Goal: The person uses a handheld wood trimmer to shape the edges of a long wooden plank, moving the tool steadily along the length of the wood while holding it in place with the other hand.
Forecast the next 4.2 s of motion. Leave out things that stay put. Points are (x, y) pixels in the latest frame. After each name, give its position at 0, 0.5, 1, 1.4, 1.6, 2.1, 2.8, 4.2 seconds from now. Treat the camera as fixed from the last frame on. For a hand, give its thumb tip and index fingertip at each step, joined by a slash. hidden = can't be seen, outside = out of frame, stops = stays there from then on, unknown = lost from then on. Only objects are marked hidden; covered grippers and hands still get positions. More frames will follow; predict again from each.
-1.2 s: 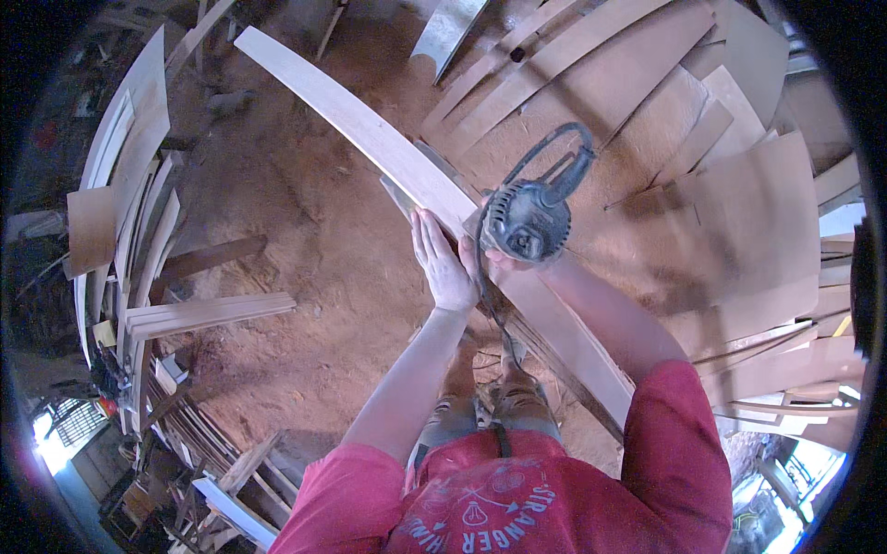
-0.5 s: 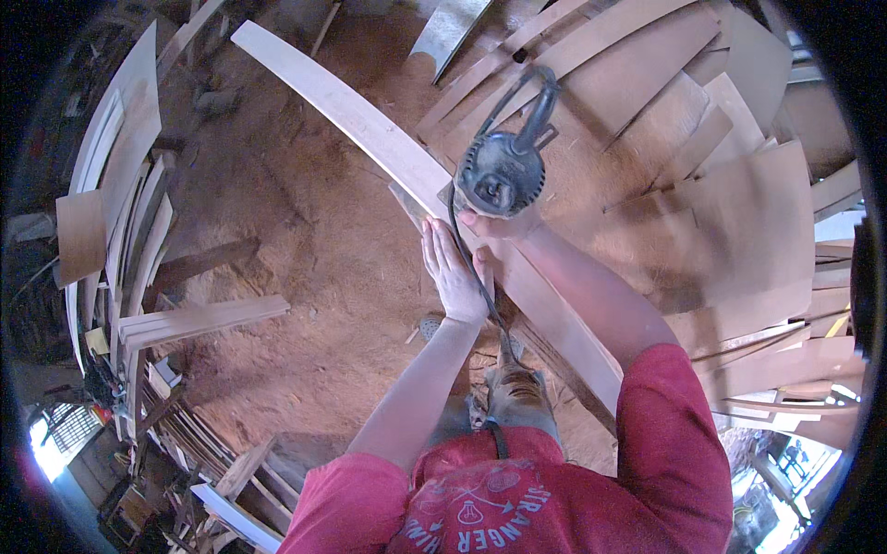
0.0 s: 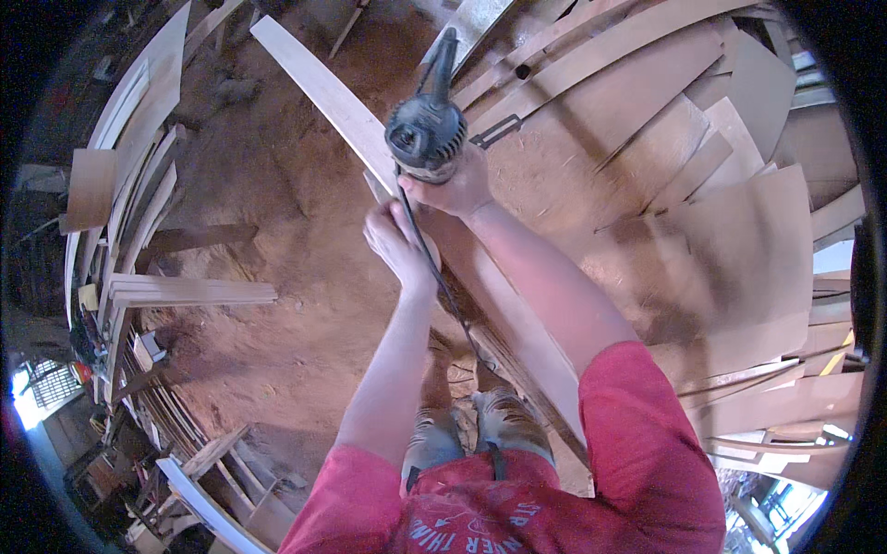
handheld wood trimmer: (424, 136) (454, 167) (560, 306) (555, 295) (536, 267) (496, 214) (474, 184) (470, 177)
long pale wooden plank: (402, 187) (441, 233) (479, 270) (473, 262) (466, 249) (461, 253) (470, 265) (430, 198)
left hand: (404, 210)/(380, 200) (429, 230)/(398, 203) (505, 315)/(467, 293) (505, 320)/(470, 296) (506, 322)/(475, 293) (503, 321)/(470, 296) (461, 303)/(441, 283) (373, 156)/(353, 150)
right hand: (400, 182)/(413, 144) (430, 214)/(441, 174) (512, 336)/(507, 288) (506, 322)/(507, 271) (526, 272)/(496, 254) (456, 254)/(464, 203) (439, 227)/(455, 183) (419, 199)/(432, 149)

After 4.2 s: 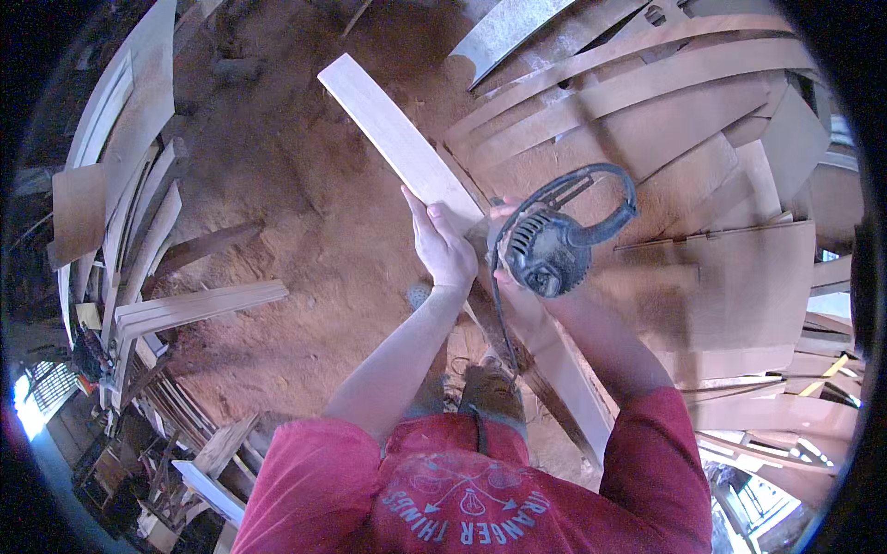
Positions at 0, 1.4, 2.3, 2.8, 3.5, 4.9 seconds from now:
handheld wood trimmer: (545, 253) (486, 208) (474, 164) (439, 120) (372, 42) (596, 365)
long pale wooden plank: (492, 256) (447, 223) (463, 236) (467, 233) (436, 192) (476, 276)
left hand: (432, 206)/(402, 187) (289, 101)/(326, 91) (323, 82)/(353, 90) (325, 83)/(355, 87) (326, 78)/(364, 78) (353, 58)/(330, 71)
right hand: (491, 271)/(503, 210) (444, 198)/(449, 170) (444, 157)/(450, 125) (440, 88)/(405, 87) (340, 76)/(358, 30) (551, 346)/(573, 302)

